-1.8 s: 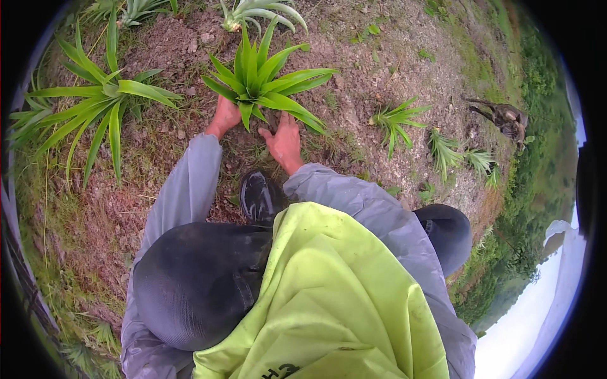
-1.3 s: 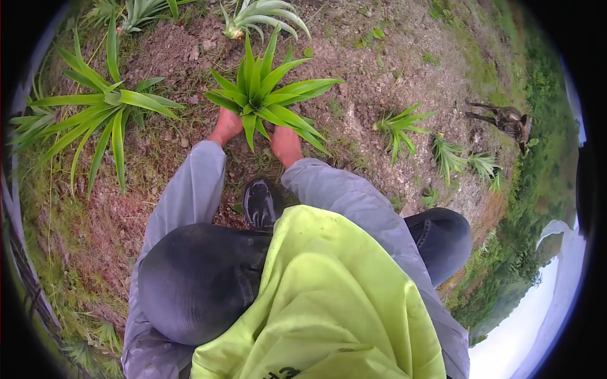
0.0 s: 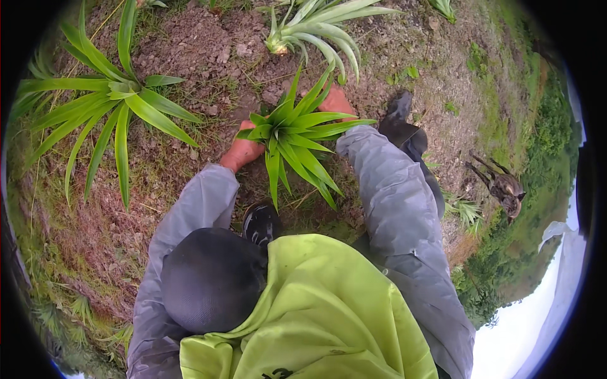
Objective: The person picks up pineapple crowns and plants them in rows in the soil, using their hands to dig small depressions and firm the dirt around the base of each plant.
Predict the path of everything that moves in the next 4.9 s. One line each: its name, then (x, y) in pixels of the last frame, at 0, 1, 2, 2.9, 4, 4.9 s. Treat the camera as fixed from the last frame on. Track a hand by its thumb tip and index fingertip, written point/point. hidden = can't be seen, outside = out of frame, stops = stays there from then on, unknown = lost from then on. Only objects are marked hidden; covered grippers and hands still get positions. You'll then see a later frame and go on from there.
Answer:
left hand: (272, 140)/(274, 129) (274, 139)/(279, 122) (277, 140)/(276, 113) (276, 138)/(275, 112) (269, 147)/(261, 104) (269, 142)/(271, 111)
right hand: (305, 99)/(315, 87) (281, 123)/(268, 107) (286, 101)/(281, 86) (276, 99)/(274, 74) (280, 113)/(268, 105) (291, 114)/(284, 101)

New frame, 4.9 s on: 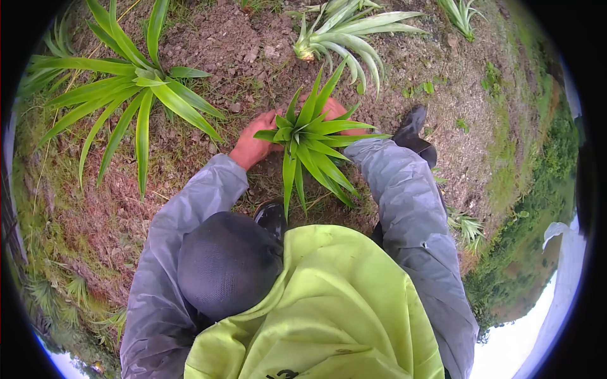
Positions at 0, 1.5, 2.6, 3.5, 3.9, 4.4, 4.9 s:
small bright green pineapple crown: hidden (415, 181) (415, 181) (415, 181) (415, 181) (415, 181) (401, 176)
left hand: (282, 144)/(286, 114) (264, 142)/(271, 123) (529, 36)/(524, 24) (523, 217)/(518, 214) (499, 227)/(491, 226) (440, 194)/(430, 198) (425, 205)/(415, 209)
right hand: (305, 119)/(299, 105) (460, 246)/(459, 241) (454, 289)/(445, 281) (505, 191)/(498, 173) (481, 187)/(470, 172) (408, 169)/(391, 156) (388, 161)/(380, 160)

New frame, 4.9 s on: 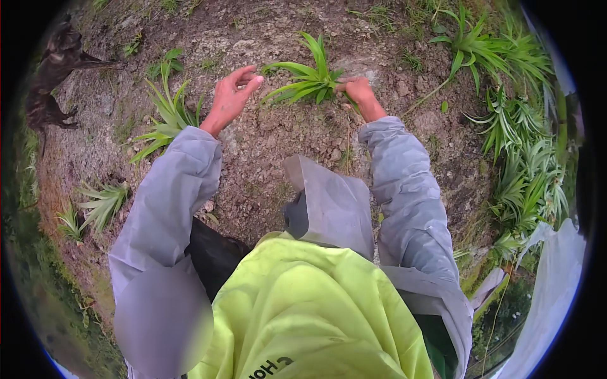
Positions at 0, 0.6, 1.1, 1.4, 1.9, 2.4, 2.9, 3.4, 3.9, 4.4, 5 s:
small bright green pineapple crown: (319, 81) (327, 67) (298, 63) (302, 63) (299, 84) (303, 100) (310, 110) (317, 99) (322, 56) (336, 67) (327, 70)
left hand: (258, 80)/(252, 69) (265, 66)/(273, 62) (291, 66)/(286, 65) (298, 65)/(284, 64) (298, 80)/(290, 72) (304, 91)/(297, 77) (312, 99)/(306, 97) (319, 87)/(307, 81) (325, 60)/(306, 37) (337, 71)/(331, 61) (332, 75)/(327, 67)
right hand: (334, 87)/(336, 83) (370, 56)/(362, 53) (373, 51)/(340, 52) (294, 98)/(302, 81) (304, 109)/(298, 101) (309, 126)/(299, 121) (318, 135)/(306, 130) (329, 123)/(319, 118) (314, 118)/(333, 97) (323, 86)/(331, 72) (323, 89)/(330, 77)

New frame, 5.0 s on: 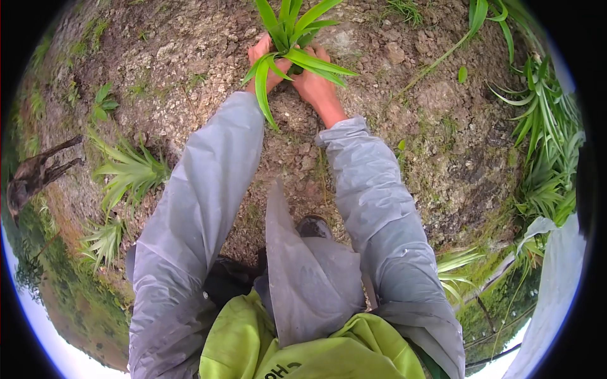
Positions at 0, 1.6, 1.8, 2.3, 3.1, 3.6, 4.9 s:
left hand: (302, 46)/(293, 36) (301, 57)/(292, 48) (306, 59)/(297, 49) (303, 59)/(299, 45) (301, 59)/(299, 45) (303, 60)/(296, 49) (302, 58)/(293, 50)
right hand: (294, 67)/(302, 49) (312, 84)/(321, 57) (314, 86)/(324, 61) (226, 147)/(213, 124) (327, 75)/(323, 50) (315, 55)/(312, 39) (298, 168)/(295, 136)

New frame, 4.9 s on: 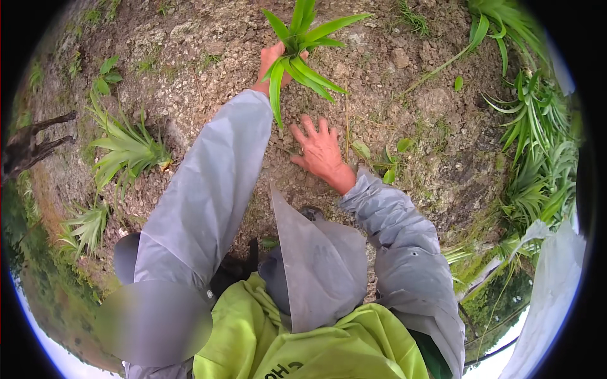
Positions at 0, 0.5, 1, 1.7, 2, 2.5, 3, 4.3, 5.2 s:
left hand: (311, 52)/(302, 44) (301, 55)/(299, 43) (307, 54)/(298, 45) (301, 53)/(300, 34) (290, 61)/(288, 47) (255, 62)/(234, 51) (285, 51)/(287, 36) (297, 60)/(298, 42) (223, 108)/(227, 85)
right hand: (296, 158)/(295, 126) (329, 63)/(341, 50) (314, 55)/(310, 37) (285, 56)/(289, 35) (279, 53)/(287, 40) (285, 55)/(290, 42) (292, 55)/(297, 46) (290, 59)/(297, 41) (326, 123)/(347, 92)

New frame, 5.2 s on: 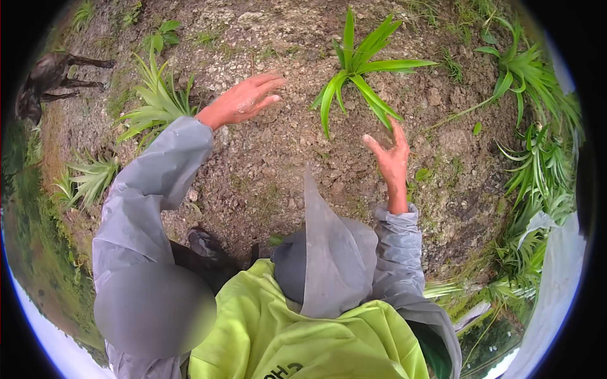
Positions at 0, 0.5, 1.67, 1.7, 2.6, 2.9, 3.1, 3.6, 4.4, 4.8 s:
large long-leaved pineapple crown: (171, 109) (171, 109) (177, 111) (178, 108) (136, 122) (129, 127) (130, 130) (133, 123) (137, 123) (156, 110)
left hand: (278, 99)/(286, 81) (208, 169)/(216, 148) (190, 121)/(187, 113) (192, 119)/(188, 111) (141, 122)/(134, 114) (131, 126)/(126, 121) (133, 131)/(126, 126) (136, 124)/(127, 118) (140, 123)/(134, 118) (164, 109)/(160, 105)
right hand: (365, 138)/(386, 117) (237, 115)/(249, 84) (196, 129)/(208, 112) (197, 129)/(208, 112) (168, 143)/(174, 119) (185, 126)/(202, 99) (179, 134)/(201, 111) (181, 172)/(193, 145) (182, 149)/(191, 128) (182, 186)/(183, 168)

